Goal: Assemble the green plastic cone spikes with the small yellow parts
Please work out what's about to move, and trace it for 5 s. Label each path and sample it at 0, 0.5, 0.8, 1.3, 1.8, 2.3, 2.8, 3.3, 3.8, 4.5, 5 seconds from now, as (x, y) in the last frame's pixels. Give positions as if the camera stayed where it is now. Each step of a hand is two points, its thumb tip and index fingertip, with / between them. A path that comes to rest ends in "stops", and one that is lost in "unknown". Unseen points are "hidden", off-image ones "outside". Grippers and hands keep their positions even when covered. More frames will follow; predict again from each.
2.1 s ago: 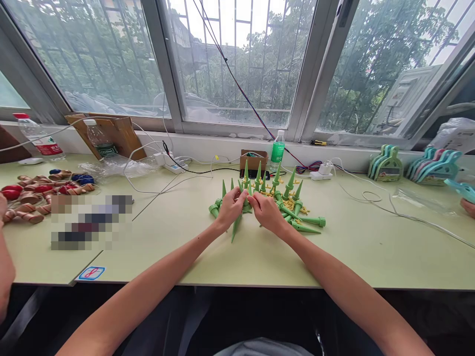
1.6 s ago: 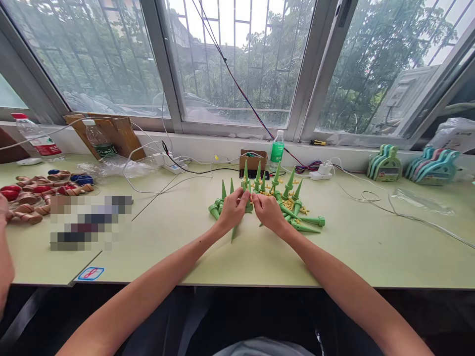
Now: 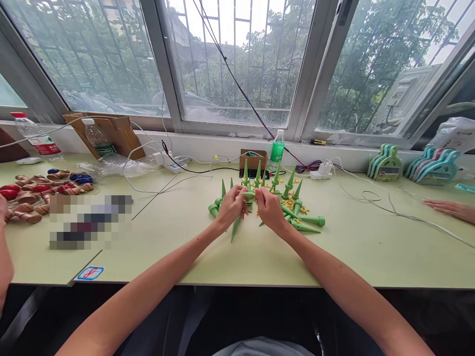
left hand: (249, 188)/(248, 194) (254, 192)/(250, 190) (255, 195)/(249, 189) (244, 185)/(242, 198) (242, 184)/(245, 200) (243, 187)/(244, 204) (243, 186)/(246, 204) (242, 184)/(243, 201) (242, 187)/(236, 209) (246, 188)/(248, 203) (250, 189)/(251, 193)
right hand: (257, 190)/(260, 202) (260, 188)/(263, 202) (261, 187)/(264, 202) (256, 191)/(259, 204) (252, 196)/(258, 207) (252, 195)/(258, 206) (253, 195)/(259, 206) (250, 197)/(256, 208) (250, 197)/(254, 208) (252, 195)/(259, 206) (253, 193)/(259, 206)

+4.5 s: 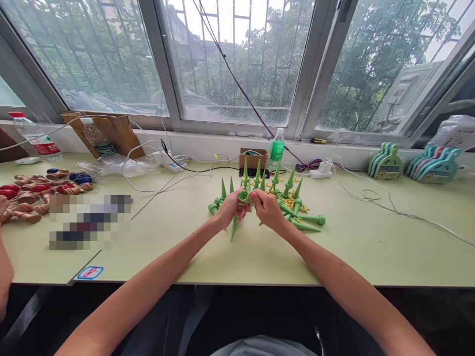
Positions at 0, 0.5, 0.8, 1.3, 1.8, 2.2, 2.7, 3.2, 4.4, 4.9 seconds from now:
left hand: (246, 187)/(248, 202) (249, 188)/(250, 192) (250, 189)/(250, 190) (249, 189)/(249, 189) (252, 188)/(250, 191) (251, 188)/(247, 199) (249, 189)/(242, 200) stops

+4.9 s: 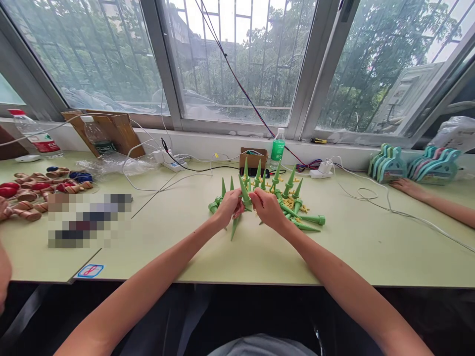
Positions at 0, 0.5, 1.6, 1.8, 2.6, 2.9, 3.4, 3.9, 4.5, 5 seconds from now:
left hand: (245, 190)/(244, 201) (247, 191)/(244, 202) (248, 190)/(245, 202) (248, 190)/(245, 202) (249, 191)/(246, 200) (249, 188)/(249, 195) (249, 187)/(250, 191) (251, 190)/(248, 195) (250, 192)/(249, 199) (250, 192)/(249, 202)

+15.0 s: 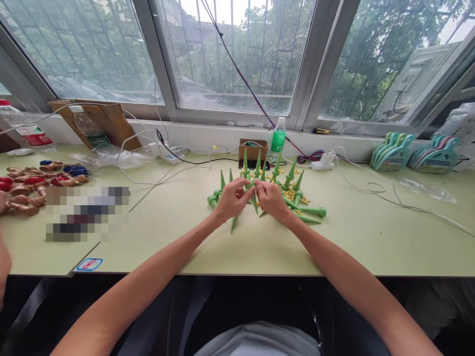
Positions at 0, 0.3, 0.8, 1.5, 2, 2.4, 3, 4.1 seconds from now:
green plastic cone spike: (253, 196) (252, 197) (249, 193) (246, 190) (247, 193) (248, 194) (251, 186) (246, 187)
left hand: (257, 190)/(254, 190) (255, 185)/(252, 190) (245, 177)/(244, 186) (248, 183)/(250, 196) (251, 184)/(251, 186) (253, 184)/(252, 181) (255, 185)/(251, 179) (248, 178)/(245, 190)

